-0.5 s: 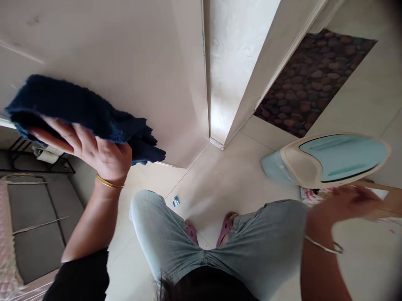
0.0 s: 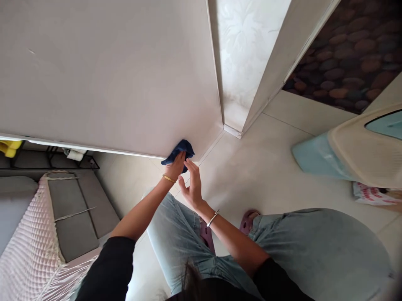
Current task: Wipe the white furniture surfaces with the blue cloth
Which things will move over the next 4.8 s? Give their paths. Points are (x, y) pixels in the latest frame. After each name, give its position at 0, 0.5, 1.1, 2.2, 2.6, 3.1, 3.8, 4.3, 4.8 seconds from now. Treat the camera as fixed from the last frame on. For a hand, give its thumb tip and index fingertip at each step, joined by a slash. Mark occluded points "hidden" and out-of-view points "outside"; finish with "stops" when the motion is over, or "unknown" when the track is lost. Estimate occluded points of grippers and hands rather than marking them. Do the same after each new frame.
dark blue cloth: (180, 150) (177, 156) (167, 157) (180, 155) (171, 157) (174, 159) (172, 157) (175, 157) (181, 142)
left hand: (182, 161)/(186, 154) (169, 170)/(169, 160) (163, 167)/(162, 161) (176, 165)/(173, 162) (166, 163)/(164, 163) (172, 167)/(173, 169) (177, 174)/(177, 173) (176, 171)/(175, 172) (161, 167)/(162, 162)
right hand: (181, 177)/(183, 162) (160, 177)/(166, 157) (159, 179)/(157, 161) (178, 158)/(185, 154) (169, 155)/(175, 156) (172, 156)/(176, 160) (172, 157)/(177, 159) (172, 158)/(177, 158) (156, 157)/(162, 141)

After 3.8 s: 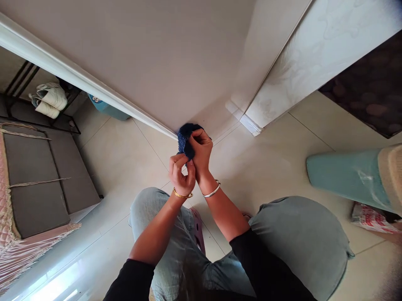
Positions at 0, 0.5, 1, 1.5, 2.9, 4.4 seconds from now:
dark blue cloth: (188, 137) (192, 139) (204, 120) (209, 129) (211, 136) (213, 134)
left hand: (189, 161)/(191, 160) (189, 157)/(189, 159) (171, 148)/(173, 142) (192, 152)/(191, 146) (210, 155)/(212, 154) (210, 156)/(213, 154)
right hand: (188, 137)/(192, 142) (187, 139)/(192, 141) (163, 133)/(175, 112) (190, 140)/(199, 123) (211, 126)/(209, 132) (210, 134)/(214, 130)

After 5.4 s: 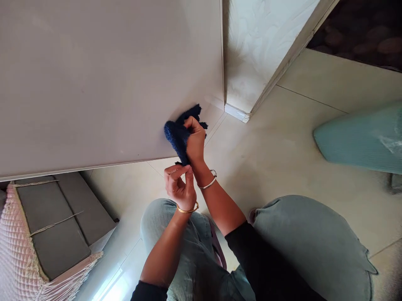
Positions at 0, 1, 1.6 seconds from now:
dark blue cloth: (181, 135) (186, 143) (179, 144)
left hand: (191, 170)/(192, 169) (193, 170)/(194, 168) (182, 175)/(182, 175)

